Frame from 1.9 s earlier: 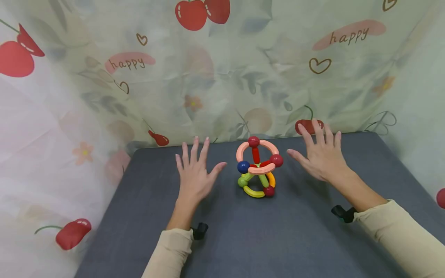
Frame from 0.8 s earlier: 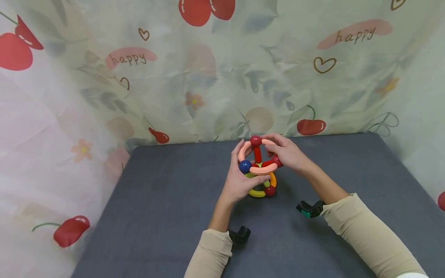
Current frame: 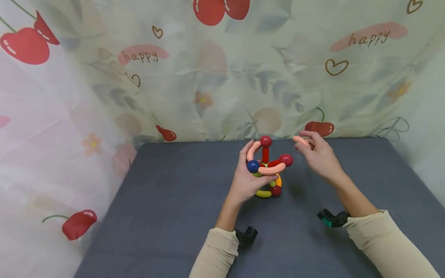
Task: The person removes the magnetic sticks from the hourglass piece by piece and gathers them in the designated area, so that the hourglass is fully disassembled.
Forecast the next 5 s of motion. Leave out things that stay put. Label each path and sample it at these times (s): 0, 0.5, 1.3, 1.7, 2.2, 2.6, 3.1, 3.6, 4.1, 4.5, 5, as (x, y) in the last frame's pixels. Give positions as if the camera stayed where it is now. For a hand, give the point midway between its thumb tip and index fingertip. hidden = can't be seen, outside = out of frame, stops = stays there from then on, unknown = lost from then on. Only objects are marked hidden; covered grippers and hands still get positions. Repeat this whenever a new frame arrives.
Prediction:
pink curved magnetic stick: (302, 141) (346, 177) (353, 185) stops
pink curved magnetic stick: (273, 169) (273, 169) (273, 169) (273, 169) (273, 169) (273, 169) (273, 169) (272, 172) (326, 163) (366, 179) (365, 184)
red magnetic ball: (286, 160) (286, 160) (286, 160) (289, 161) (290, 148) (283, 146) stops
right hand: (292, 138) (340, 175) (282, 159) (278, 161) (283, 148) (279, 146) (282, 153) (275, 174) (323, 169) (358, 181) (348, 175)

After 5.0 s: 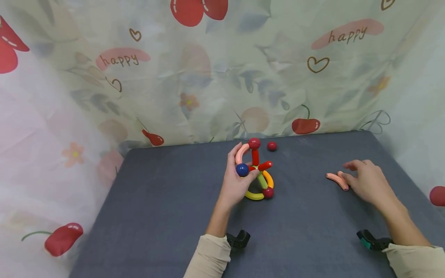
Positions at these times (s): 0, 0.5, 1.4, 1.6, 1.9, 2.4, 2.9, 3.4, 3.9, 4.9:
pink curved magnetic stick: (241, 152) (241, 152) (241, 152) (241, 152) (241, 152) (241, 152) (243, 152) (249, 145) (326, 150) hidden
red magnetic ball: (254, 144) (254, 144) (267, 136) (277, 135) (285, 142) (284, 148) stops
left hand: (250, 156) (250, 156) (252, 158) (251, 157) (249, 158) (249, 159) (249, 159) (247, 156) (249, 158) (253, 167)
right hand: (335, 170) (261, 143) (261, 136) (272, 134) (282, 141) (275, 138) (247, 148) (253, 145) (323, 149) (319, 153)

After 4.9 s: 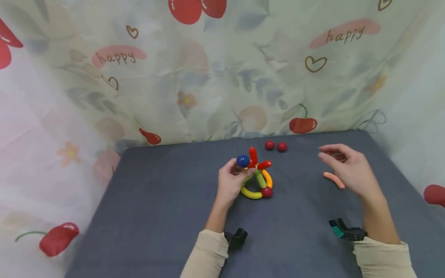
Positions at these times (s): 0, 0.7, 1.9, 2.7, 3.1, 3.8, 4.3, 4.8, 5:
blue magnetic ball: (243, 161) (244, 161) (291, 143) stops
short red magnetic stick: (250, 168) (250, 168) (250, 168) (250, 165) (248, 164) (189, 182) (181, 195) stops
left hand: (251, 166) (250, 165) (251, 166) (250, 164) (247, 161) (185, 177) (188, 178) (249, 149) (254, 148)
right hand: (316, 152) (241, 163) (288, 141) (255, 168) (254, 170) stops

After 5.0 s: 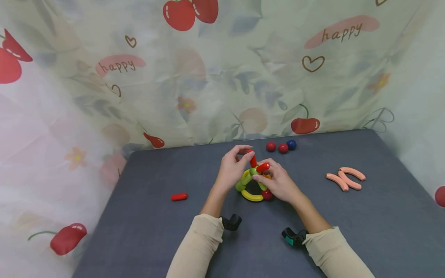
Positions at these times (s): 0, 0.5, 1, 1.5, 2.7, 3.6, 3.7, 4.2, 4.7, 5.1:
short red magnetic stick: (252, 160) (215, 160) (178, 179) (173, 188) stops
short red magnetic stick: (263, 168) (263, 168) (263, 168) (263, 168) (240, 170) (169, 203) stops
left hand: (252, 150) (215, 152) (177, 176) (179, 176) (244, 162) (167, 199) (167, 200) (211, 180) (250, 182) (251, 181)

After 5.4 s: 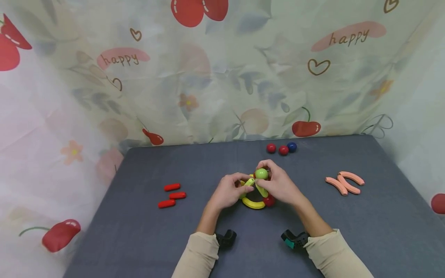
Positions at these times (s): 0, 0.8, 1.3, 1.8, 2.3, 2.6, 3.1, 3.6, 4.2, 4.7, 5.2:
green magnetic ball: (261, 175) (302, 146) stops
short green magnetic stick: (249, 183) (247, 184) (247, 185) (247, 184) (194, 172) (167, 177) stops
short green magnetic stick: (262, 190) (262, 190) (262, 190) (262, 190) (262, 190) (262, 190) (262, 190) (262, 189) (218, 174) (161, 189) (161, 191)
left hand: (252, 182) (251, 183) (248, 184) (247, 184) (196, 173) (169, 177) (185, 168) (259, 183) (217, 170) (162, 183) (181, 172)
right hand: (255, 173) (298, 145) (282, 160) (261, 195) stops

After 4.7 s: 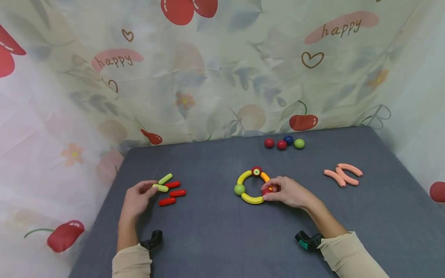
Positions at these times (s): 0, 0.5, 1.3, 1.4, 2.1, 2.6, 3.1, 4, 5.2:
short green magnetic stick: (257, 172) (257, 172) (258, 174) (251, 170) (185, 171) stops
red magnetic ball: (266, 192) (267, 192) (267, 192) (267, 192) (267, 193) (268, 190) (268, 189) (279, 188) (286, 149)
orange curved magnetic stick: (266, 178) (266, 178) (266, 178) (266, 178) (266, 178) (262, 177) (262, 179) (262, 179) (259, 184)
left hand: (161, 182) (179, 171) (254, 168) (247, 165) (183, 168) (208, 171) (247, 187) (247, 189) (243, 186)
right hand: (261, 191) (261, 192) (262, 189) (262, 188) (262, 189) (263, 189) (264, 190) (273, 187) (255, 175)

